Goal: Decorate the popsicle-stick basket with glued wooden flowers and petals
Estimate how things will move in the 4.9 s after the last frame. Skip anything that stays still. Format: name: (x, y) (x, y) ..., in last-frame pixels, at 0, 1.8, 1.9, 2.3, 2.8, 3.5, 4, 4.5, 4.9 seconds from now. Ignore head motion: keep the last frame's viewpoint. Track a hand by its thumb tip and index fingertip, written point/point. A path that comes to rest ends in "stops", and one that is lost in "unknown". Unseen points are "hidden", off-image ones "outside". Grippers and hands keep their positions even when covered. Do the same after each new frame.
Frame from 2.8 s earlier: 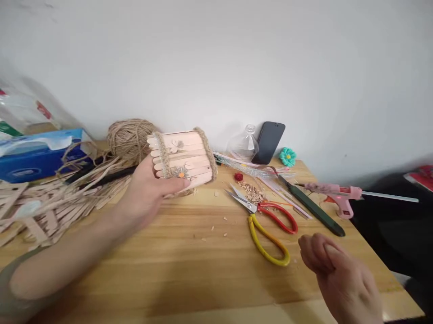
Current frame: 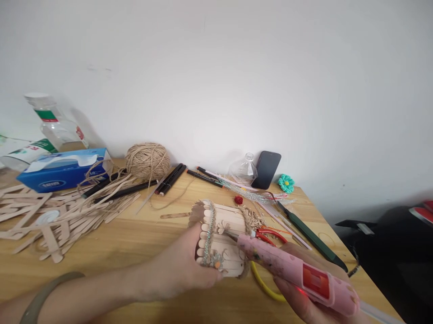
popsicle-stick basket with twine trim: (222, 238) (208, 213) (208, 212) (203, 205) (194, 195) (193, 195) (203, 203) stops
pink hot glue gun: hidden hidden (347, 227) (332, 224) stops
small wooden petal: (210, 252) (210, 252) (210, 252) (210, 252) (210, 252) (214, 235) (217, 217) (207, 210) (206, 212)
left hand: (225, 283)/(237, 237) (215, 235)/(208, 209) (214, 234)/(208, 208) (210, 228)/(203, 198) (200, 212)/(201, 189) (197, 213)/(201, 191) (217, 235)/(219, 199) (220, 245)/(220, 219) (221, 246)/(221, 222)

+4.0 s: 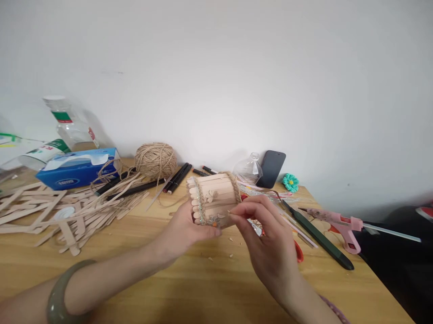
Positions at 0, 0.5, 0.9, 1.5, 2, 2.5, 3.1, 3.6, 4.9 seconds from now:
popsicle-stick basket with twine trim: (214, 200) (213, 202) (213, 203) (214, 203) (216, 206) (216, 207) (197, 179) (197, 181) (224, 225)
small wooden petal: (229, 212) (218, 206) (218, 208) (221, 208) (220, 209) (221, 210) hidden hidden hidden
small wooden petal: (210, 259) (210, 259) (210, 259) (210, 259) (210, 259) (210, 259) (210, 259) hidden (230, 226)
left hand: (229, 230)/(229, 196) (232, 239)/(231, 215) (233, 241)/(232, 218) (233, 240)/(232, 214) (236, 242)/(233, 221) (235, 245)/(234, 222) (209, 201)/(205, 177) (209, 201)/(207, 181) (236, 263)/(249, 220)
right hand: (237, 211)/(234, 220) (225, 206)/(221, 211) (225, 206)/(221, 211) (233, 213)/(225, 210) (228, 213)/(223, 216) (227, 215)/(222, 216) (236, 246)/(234, 257) (216, 256)/(210, 260) (242, 226)/(234, 232)

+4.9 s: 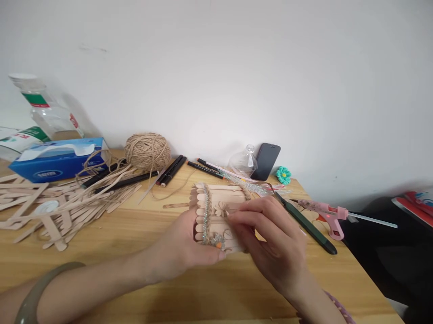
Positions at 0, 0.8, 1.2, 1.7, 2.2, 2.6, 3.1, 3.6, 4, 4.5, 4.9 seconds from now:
popsicle-stick basket with twine trim: (220, 216) (222, 217) (222, 218) (221, 218) (223, 221) (219, 233) (216, 236) (215, 233) stops
small wooden petal: (226, 217) (227, 216) (226, 216) (226, 218) (227, 220) (225, 225) (219, 229) stops
left hand: (232, 253)/(246, 211) (233, 259)/(246, 217) (231, 261)/(245, 217) (232, 256)/(243, 220) (233, 265)/(245, 218) (224, 229)/(231, 208) (223, 226)/(227, 208) (222, 226)/(229, 208) (223, 226)/(231, 209) (220, 223)/(224, 210) (220, 225)/(228, 207)
right hand: (238, 217)/(230, 222) (235, 220)/(230, 226) (236, 221)/(229, 224) (238, 227)/(229, 226) (240, 228)/(229, 226) (234, 230)/(228, 230) (228, 233)/(221, 239) (225, 230)/(220, 236) stops

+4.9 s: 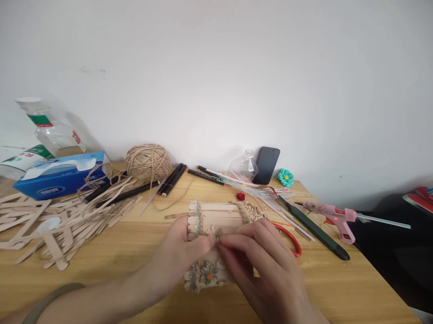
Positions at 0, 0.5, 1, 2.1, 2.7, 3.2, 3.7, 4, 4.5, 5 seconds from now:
popsicle-stick basket with twine trim: (215, 244) (215, 244) (217, 241) (218, 251) (218, 252) (218, 253) (217, 252) (217, 252) (217, 254) (218, 250)
left hand: (220, 236)/(228, 216) (221, 235)/(233, 214) (221, 234)/(235, 214) (222, 243)/(237, 226) (220, 244)/(235, 228) (221, 244)/(239, 227) (224, 241)/(240, 224) (225, 243)/(239, 225) (224, 245)/(235, 225) (225, 243)/(232, 224)
right hand: (225, 241)/(219, 246) (224, 236)/(222, 249) (227, 237)/(222, 244) (232, 255)/(224, 248) (235, 252)/(224, 251) (233, 256)/(224, 256) (227, 241)/(223, 255) (227, 243)/(223, 257) (231, 245)/(223, 256) (225, 249)/(222, 259)

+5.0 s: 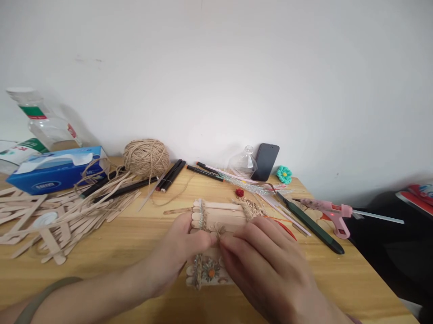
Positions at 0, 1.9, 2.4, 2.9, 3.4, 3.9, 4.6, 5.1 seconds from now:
popsicle-stick basket with twine trim: (219, 244) hidden (213, 252) (216, 251) (221, 253) (218, 264) (240, 236) (247, 245)
pink hot glue gun: (333, 212) (333, 212) (333, 212) (333, 212) (333, 212) (333, 212) (329, 213) (343, 210)
right hand: (226, 242)/(222, 253) (229, 246)/(218, 247) (227, 244)/(217, 247) (256, 232)/(251, 228) (265, 209)/(264, 227) (370, 225)/(358, 234) (334, 223)/(343, 217) (334, 213)/(340, 224)

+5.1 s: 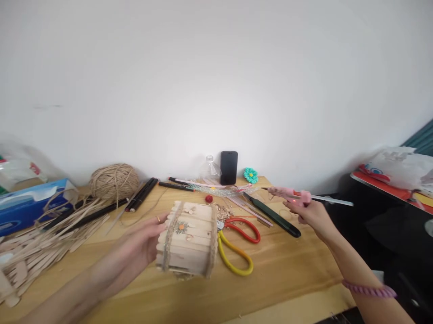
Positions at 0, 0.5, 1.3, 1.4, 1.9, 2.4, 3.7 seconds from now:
popsicle-stick basket with twine trim: (188, 238) (178, 271) outside outside outside outside outside
pink hot glue gun: (292, 197) (321, 250) (295, 290) (290, 293) (286, 288) (288, 286) (290, 292)
left hand: (173, 223)/(184, 211) (191, 218)/(196, 213) (220, 240)/(218, 245) (220, 240)/(218, 244) (224, 238)/(219, 242) (224, 240)/(224, 247) (223, 245)/(224, 253)
right hand: (284, 201)/(292, 209) (307, 262)/(311, 273) (268, 309)/(242, 286) (262, 316)/(237, 292) (258, 315)/(246, 303) (264, 318)/(236, 278) (257, 322)/(234, 294)

